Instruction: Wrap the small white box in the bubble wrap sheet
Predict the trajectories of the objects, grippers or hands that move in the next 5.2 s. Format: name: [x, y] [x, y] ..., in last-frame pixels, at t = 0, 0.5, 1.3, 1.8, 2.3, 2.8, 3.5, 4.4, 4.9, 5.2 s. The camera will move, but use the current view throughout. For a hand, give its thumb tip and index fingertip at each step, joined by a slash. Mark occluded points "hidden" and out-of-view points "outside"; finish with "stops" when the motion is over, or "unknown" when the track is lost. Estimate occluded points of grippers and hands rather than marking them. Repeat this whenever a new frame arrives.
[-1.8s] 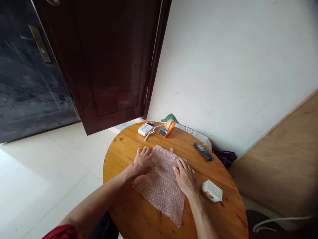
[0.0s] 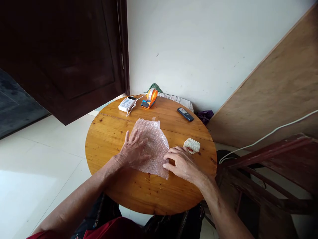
pinkish bubble wrap sheet: [151, 148] [146, 148] [148, 147] [152, 152] [150, 151] [152, 150] [151, 149] [154, 137] [154, 138] [150, 133]
small white box: [192, 145] [190, 144] [159, 138] [155, 145] [151, 143] [152, 143] [151, 143] [153, 143] [153, 143] hidden
left hand: [151, 156]/[148, 140] [166, 176]/[164, 151] [165, 166]/[164, 149] [147, 161]/[144, 138] [147, 161]/[145, 137] [147, 161]/[146, 138] [138, 163]/[139, 166] [149, 139]/[145, 137] [151, 138]/[146, 139] [152, 137]/[146, 138]
right hand: [164, 163]/[164, 161] [189, 147]/[190, 135] [160, 135]/[159, 133] [155, 151]/[154, 140] [151, 150]/[151, 136] [151, 149]/[150, 139] [154, 149]/[153, 135] [160, 141]/[161, 140] [161, 141]/[162, 139] [155, 141]/[151, 143]

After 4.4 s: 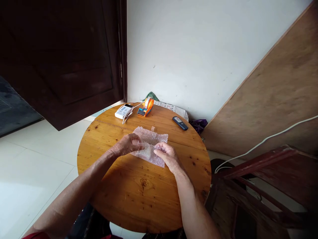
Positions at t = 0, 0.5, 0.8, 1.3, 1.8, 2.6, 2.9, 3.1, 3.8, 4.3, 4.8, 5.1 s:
pinkish bubble wrap sheet: [149, 146] [148, 146] [145, 141] [139, 143] [142, 142] [150, 143] [151, 151] [152, 149] [150, 145] stops
left hand: [143, 148]/[140, 145] [146, 147]/[140, 147] [147, 146]/[141, 146] [128, 147]/[124, 144] [130, 149]/[122, 154] [143, 153]/[143, 152] [140, 158]/[141, 163] [143, 157]/[142, 161] [146, 157]/[148, 158] [143, 159]/[148, 147] [146, 155]/[146, 147] [145, 157]/[147, 146]
right hand: [154, 150]/[155, 149] [156, 150]/[156, 147] [149, 150]/[145, 151] [146, 152]/[139, 149] [146, 151]/[138, 147] [140, 158]/[138, 148] [163, 153]/[164, 142] [161, 158]/[168, 150] [150, 151]/[153, 143] [148, 155]/[147, 144] [151, 158]/[149, 143] [159, 144]/[156, 139]

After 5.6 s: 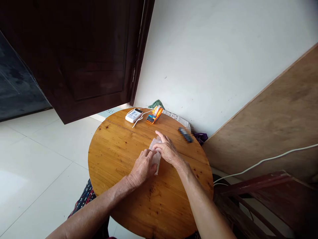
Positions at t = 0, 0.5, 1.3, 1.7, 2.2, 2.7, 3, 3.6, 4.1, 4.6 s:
pinkish bubble wrap sheet: [155, 155] [156, 152] [156, 151] [158, 151] [154, 158] [153, 164] stops
left hand: [153, 165]/[157, 152] [156, 164]/[158, 163] [153, 163]/[157, 159] [154, 163]/[156, 157] [152, 162]/[148, 146] [149, 168]/[153, 156] [151, 169]/[155, 157] [151, 162]/[149, 155] [150, 166]/[149, 159] [155, 165]/[151, 150]
right hand: [157, 149]/[154, 151] [164, 147]/[166, 146] [159, 143]/[161, 144] [158, 147]/[160, 145] [157, 154]/[157, 154] [155, 167]/[154, 169] [155, 169]/[153, 169] [154, 158]/[153, 162] [153, 160]/[151, 159] [154, 160]/[152, 156]

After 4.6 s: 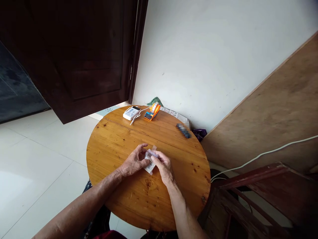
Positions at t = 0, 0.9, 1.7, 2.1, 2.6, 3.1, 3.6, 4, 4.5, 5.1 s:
pinkish bubble wrap sheet: [150, 161] [149, 161] [145, 155] [147, 157] [148, 158] [146, 155] [149, 158] [148, 154] [149, 157] [149, 157]
small white box: [150, 165] [150, 162] hidden hidden hidden hidden [149, 156] stops
left hand: [152, 160]/[148, 146] [148, 157]/[147, 146] stops
right hand: [151, 155]/[149, 151] [151, 147]/[151, 151] [151, 149]/[147, 149] [151, 149]/[148, 150] [151, 154]/[146, 152] [149, 159]/[146, 155] [161, 159]/[156, 155] [154, 159]/[147, 155] [151, 144]/[155, 152] [150, 144]/[150, 143]

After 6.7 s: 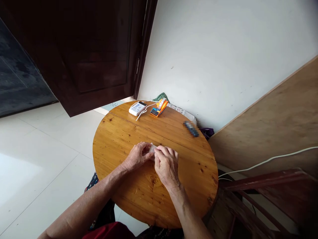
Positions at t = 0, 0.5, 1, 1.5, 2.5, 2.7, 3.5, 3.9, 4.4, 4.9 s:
left hand: [152, 153]/[151, 147] [148, 149]/[148, 144] [142, 142]/[140, 142] [152, 157]/[155, 149] [152, 155]/[156, 152] [153, 154]/[156, 150] [150, 157]/[155, 154] [154, 157]/[157, 154] [154, 154]/[157, 152] [155, 154]/[158, 151]
right hand: [157, 153]/[151, 150] [173, 168]/[169, 161] [173, 166]/[170, 161] [154, 138]/[157, 142] [160, 150]/[156, 148] [157, 154]/[154, 150] [167, 146]/[166, 152] [161, 138]/[163, 141] [162, 150]/[157, 151] [164, 154]/[158, 153]

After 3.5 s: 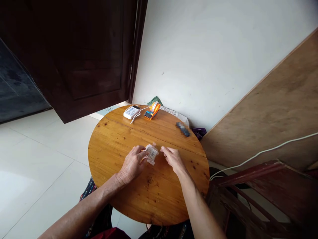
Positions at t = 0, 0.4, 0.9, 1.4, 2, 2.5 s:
left hand: [144, 158]/[149, 154] [148, 157]/[151, 155] [148, 155]/[151, 153] [149, 155]/[152, 152] stops
right hand: [160, 146]/[160, 152] [154, 139]/[156, 142] [155, 150]/[151, 152] [157, 154]/[152, 153] [157, 149]/[151, 150] [156, 155]/[152, 152]

